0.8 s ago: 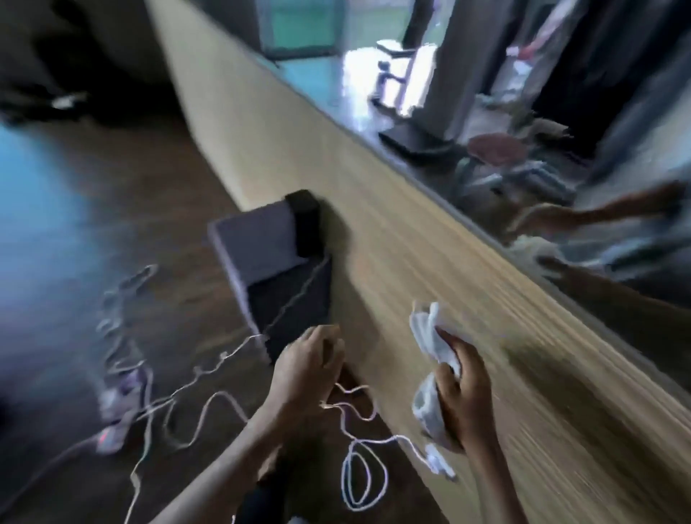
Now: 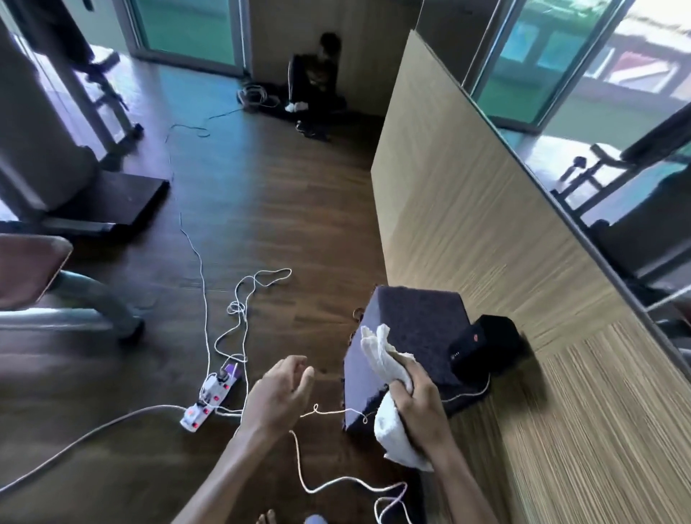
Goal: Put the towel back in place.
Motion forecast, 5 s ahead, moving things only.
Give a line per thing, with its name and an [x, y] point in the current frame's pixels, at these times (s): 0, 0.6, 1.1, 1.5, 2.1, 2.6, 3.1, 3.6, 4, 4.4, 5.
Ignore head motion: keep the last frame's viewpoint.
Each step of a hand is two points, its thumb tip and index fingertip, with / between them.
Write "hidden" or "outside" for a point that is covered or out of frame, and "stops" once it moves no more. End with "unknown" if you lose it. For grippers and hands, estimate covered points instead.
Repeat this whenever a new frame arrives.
white towel: [394, 398] [387, 274] [442, 236] [493, 201] [496, 166] [513, 171] [510, 188] [500, 205] [490, 221] [497, 214] [512, 209]
left hand: [309, 370]/[306, 364] [347, 246]/[344, 244] [418, 206]/[418, 208] [484, 173]/[481, 187] [501, 148]/[506, 160] [525, 145]/[518, 171] [528, 168]/[535, 183] [531, 174]/[527, 183] [506, 197]/[527, 202] [520, 168]/[522, 206] [495, 201]/[507, 215]
right hand: [393, 386]/[380, 352] [390, 266]/[386, 245] [446, 232]/[447, 212] [502, 189]/[510, 183] [506, 154]/[518, 156] [523, 174]/[528, 164] [543, 174]/[539, 194] [498, 213]/[514, 218] [530, 198]/[527, 235] [535, 207]/[533, 232] [552, 190]/[550, 209]

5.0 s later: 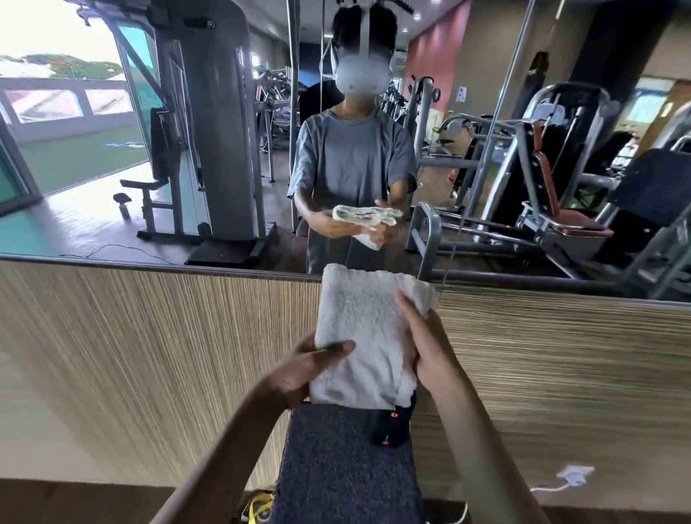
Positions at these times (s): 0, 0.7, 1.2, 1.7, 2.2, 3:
white towel: [370, 337] [352, 344] [332, 380] [345, 367] [331, 433] [335, 492]
left hand: [351, 349]/[360, 342] [315, 339]/[330, 341] [294, 392]/[306, 376] [325, 358]/[314, 363] [288, 404]/[290, 409] [297, 469]/[290, 455]
right hand: [389, 295]/[385, 303] [361, 379]/[354, 356] [369, 393]/[373, 370] [377, 348]/[383, 346] [371, 395]/[371, 418] [368, 468]/[382, 453]

